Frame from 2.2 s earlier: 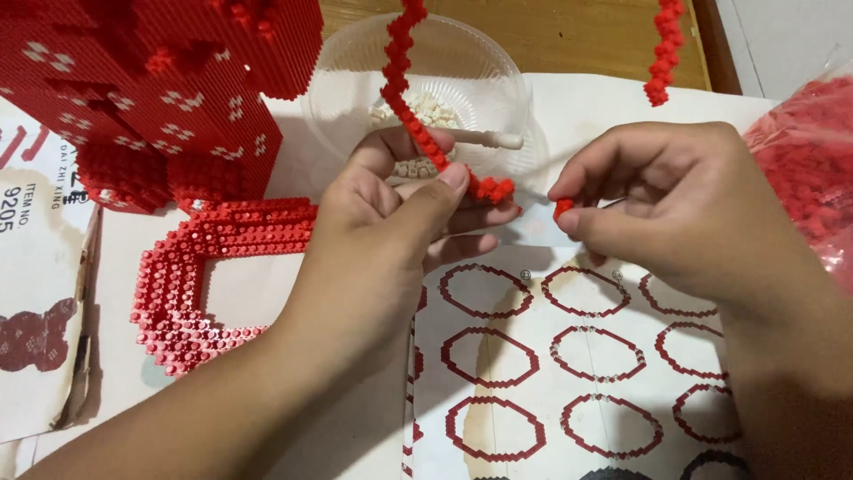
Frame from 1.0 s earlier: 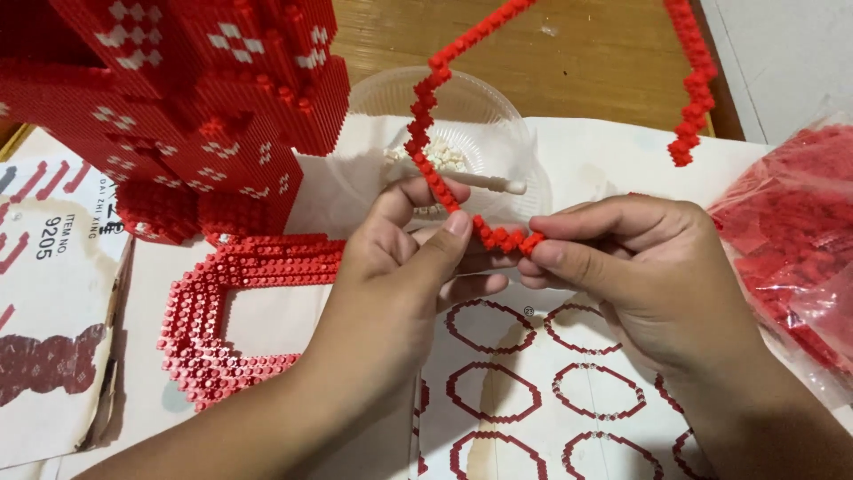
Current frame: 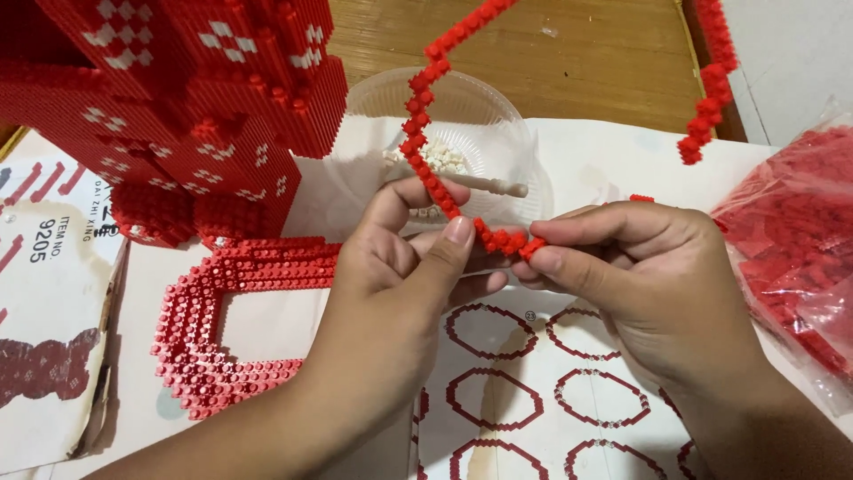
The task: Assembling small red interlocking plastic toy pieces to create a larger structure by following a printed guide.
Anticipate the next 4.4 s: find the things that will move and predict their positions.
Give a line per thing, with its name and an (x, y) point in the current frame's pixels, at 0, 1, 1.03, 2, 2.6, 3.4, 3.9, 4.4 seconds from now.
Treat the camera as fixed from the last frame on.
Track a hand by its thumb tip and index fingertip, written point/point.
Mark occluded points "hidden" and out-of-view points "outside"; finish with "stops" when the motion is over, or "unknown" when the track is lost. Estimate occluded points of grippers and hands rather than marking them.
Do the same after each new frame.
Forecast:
open ring of red interlocking bricks: (411, 152) (417, 163) (417, 163) (423, 147) (413, 138) (434, 162) (435, 172) (435, 185)
left hand: (468, 225)/(462, 205) (473, 233)/(469, 209) (474, 234)/(469, 209) (470, 222)/(468, 197) (452, 222)/(460, 199) (447, 213)/(478, 197) (445, 212)/(477, 194) (440, 210)/(466, 186)
right hand: (538, 259)/(539, 231) (535, 258)/(539, 242) (535, 258)/(539, 242) (538, 301)/(526, 231) (616, 242)/(613, 236) (594, 225)/(599, 221) (582, 245)/(599, 232) (478, 412)/(506, 413)

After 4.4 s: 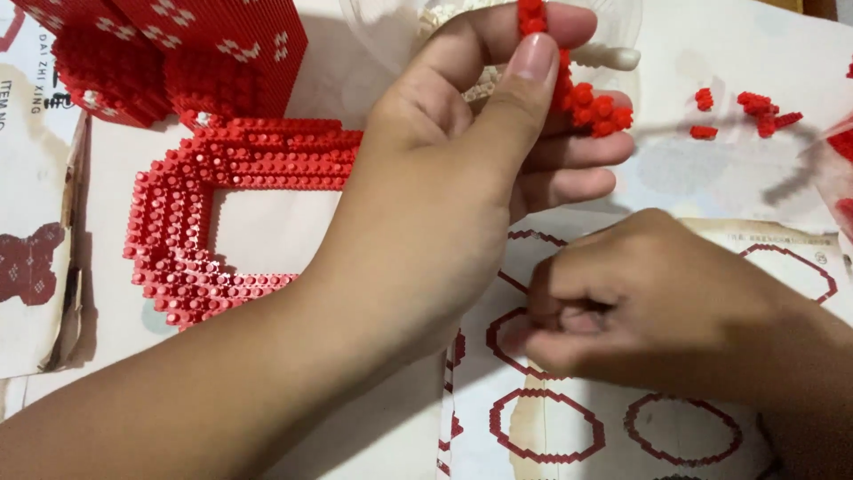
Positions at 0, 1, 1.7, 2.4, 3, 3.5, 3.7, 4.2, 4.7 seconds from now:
open ring of red interlocking bricks: (532, 13) (544, 22) (549, 31) outside outside outside outside outside outside
left hand: (544, 50)/(573, 26) (555, 58)/(584, 35) (563, 63)/(590, 41) (568, 63)/(599, 56) (568, 52)/(599, 49) (569, 41)/(599, 34) (563, 39)/(587, 25) (562, 48)/(596, 42) (564, 54)/(597, 51)
right hand: (526, 347)/(561, 351) (513, 346)/(546, 348) (510, 343)/(546, 347) (522, 330)/(540, 317) (581, 287)/(593, 295) (704, 148)/(727, 156) (812, 144)/(817, 160) outside outside

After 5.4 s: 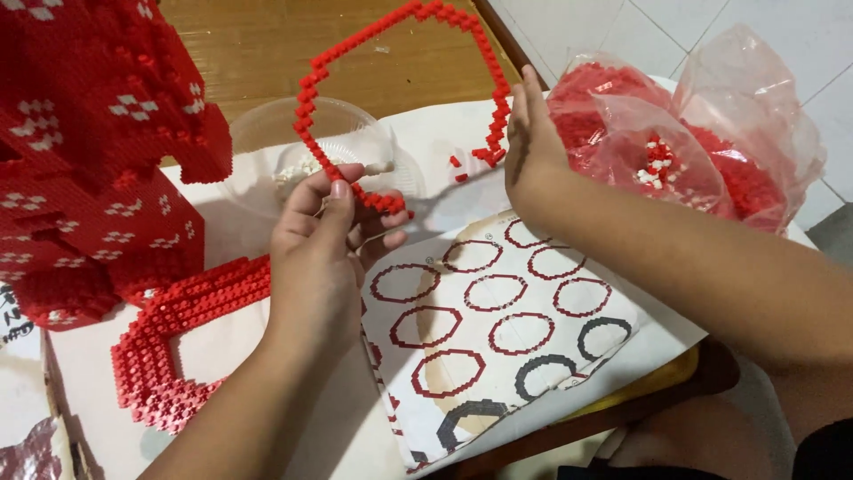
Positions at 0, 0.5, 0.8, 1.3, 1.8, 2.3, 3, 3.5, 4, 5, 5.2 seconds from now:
open ring of red interlocking bricks: (303, 131) (301, 127) (276, 131) (273, 142) (317, 174) (327, 177) (316, 160) (312, 144) (313, 140) (324, 143) (324, 144)
small red brick: hidden hidden (450, 220) (418, 255) (418, 231) (423, 224) (430, 203) (420, 215) stops
left hand: (343, 186)/(357, 176) (342, 183)/(356, 172) (326, 177)/(340, 175) (322, 179)/(335, 172) (330, 182)/(347, 175) (339, 185)/(351, 180) (347, 187)/(356, 177) (355, 188)/(365, 177) (358, 191)/(367, 176) (367, 192)/(376, 181) (367, 194)/(379, 183)
right hand: (558, 220)/(522, 148) (531, 173)/(521, 162) (460, 214)/(451, 223) (419, 250)/(419, 248) (427, 219)/(416, 215) (427, 214)/(415, 215) (428, 210)/(429, 186) (429, 226)/(432, 201) (427, 224)/(427, 198) (427, 222)/(428, 204) (429, 224)/(429, 205)

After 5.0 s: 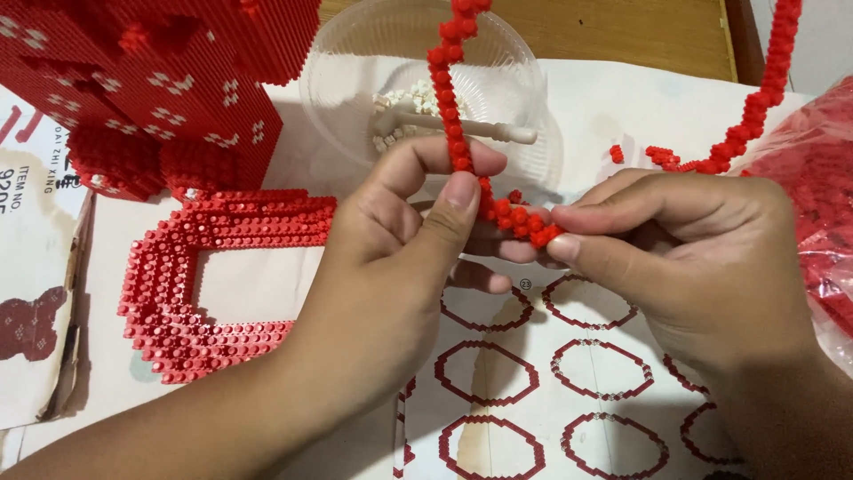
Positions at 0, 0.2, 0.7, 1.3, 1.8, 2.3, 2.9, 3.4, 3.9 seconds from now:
open ring of red interlocking bricks: (440, 75) (439, 77) (438, 81) (432, 77) (426, 97) (449, 115) (391, 113) (385, 125) (381, 113)
small red brick: (546, 235) (546, 236) (544, 240) (541, 222) (541, 215) (551, 213) (513, 180) (487, 161) (483, 153)
left hand: (475, 181)/(497, 163) (474, 184)/(499, 168) (472, 182)/(496, 173) (465, 178)/(491, 161) (450, 162)/(479, 144) (462, 167)/(495, 153) (449, 159)/(473, 137) (419, 135)/(447, 117) (406, 125)/(439, 108)
right hand: (546, 249)/(561, 225) (548, 253)/(561, 226) (546, 249)/(557, 227) (541, 233)/(553, 209) (545, 223)/(547, 205) (550, 215)/(559, 209) (552, 219)/(548, 198) (545, 231)/(537, 211) (545, 225)/(532, 188)

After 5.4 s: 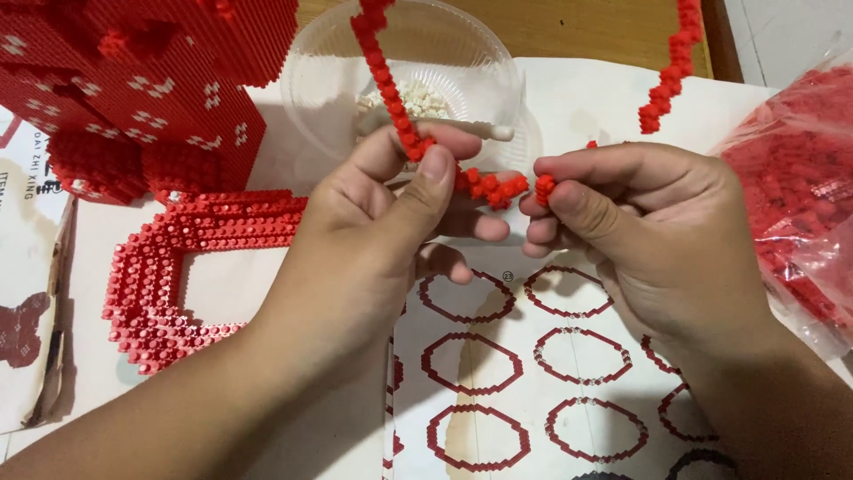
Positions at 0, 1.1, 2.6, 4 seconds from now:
small red brick: (544, 188) (542, 192) (543, 199) (546, 205)
left hand: (446, 157)/(472, 148) (461, 180)/(484, 167) (465, 181)/(485, 172) (469, 184)/(488, 176)
right hand: (553, 197)/(544, 166) (551, 190)/(545, 180) (556, 193)/(544, 190) (554, 201)/(547, 193)

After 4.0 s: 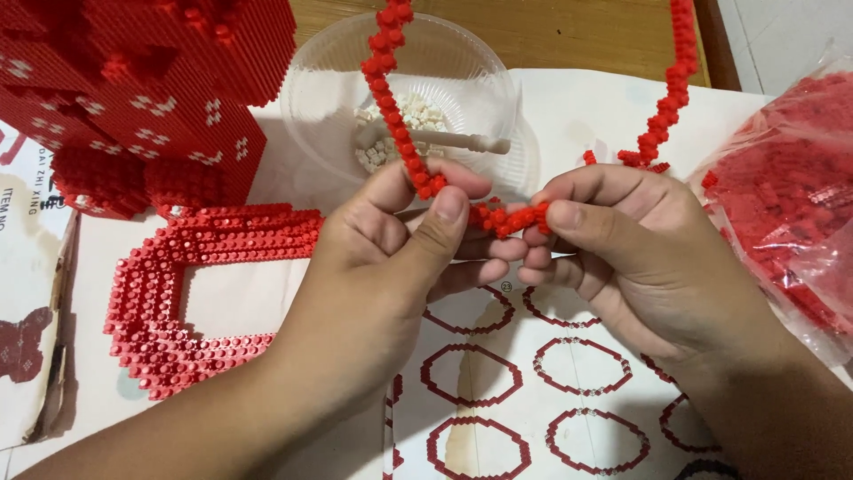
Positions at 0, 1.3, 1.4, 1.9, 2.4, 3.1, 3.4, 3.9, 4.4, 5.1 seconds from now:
open ring of red interlocking bricks: (377, 83) (375, 83) (374, 82) (373, 84) (377, 86) (375, 80) (375, 80) (368, 78) (365, 117) (349, 116)
small red brick: (542, 216) (538, 222) (537, 221) (539, 222) (534, 219) (533, 221) (531, 223) (526, 214) (514, 226) (481, 194)
left hand: (464, 199)/(484, 190) (456, 199)/(479, 191) (454, 198)/(477, 188) (459, 202)/(481, 194) (462, 207)/(481, 196) (479, 223)/(466, 196) (480, 227)/(464, 201) (468, 210)/(459, 177) (482, 230)/(441, 193) (437, 181)/(442, 157)
right hand: (550, 212)/(543, 204) (547, 221)/(539, 213) (548, 221)/(538, 212) (547, 221)/(540, 213) (540, 218)/(537, 211) (536, 235)/(536, 208) (534, 236)/(537, 210) (524, 235)/(527, 186) (514, 240)/(524, 193) (519, 239)/(521, 184)

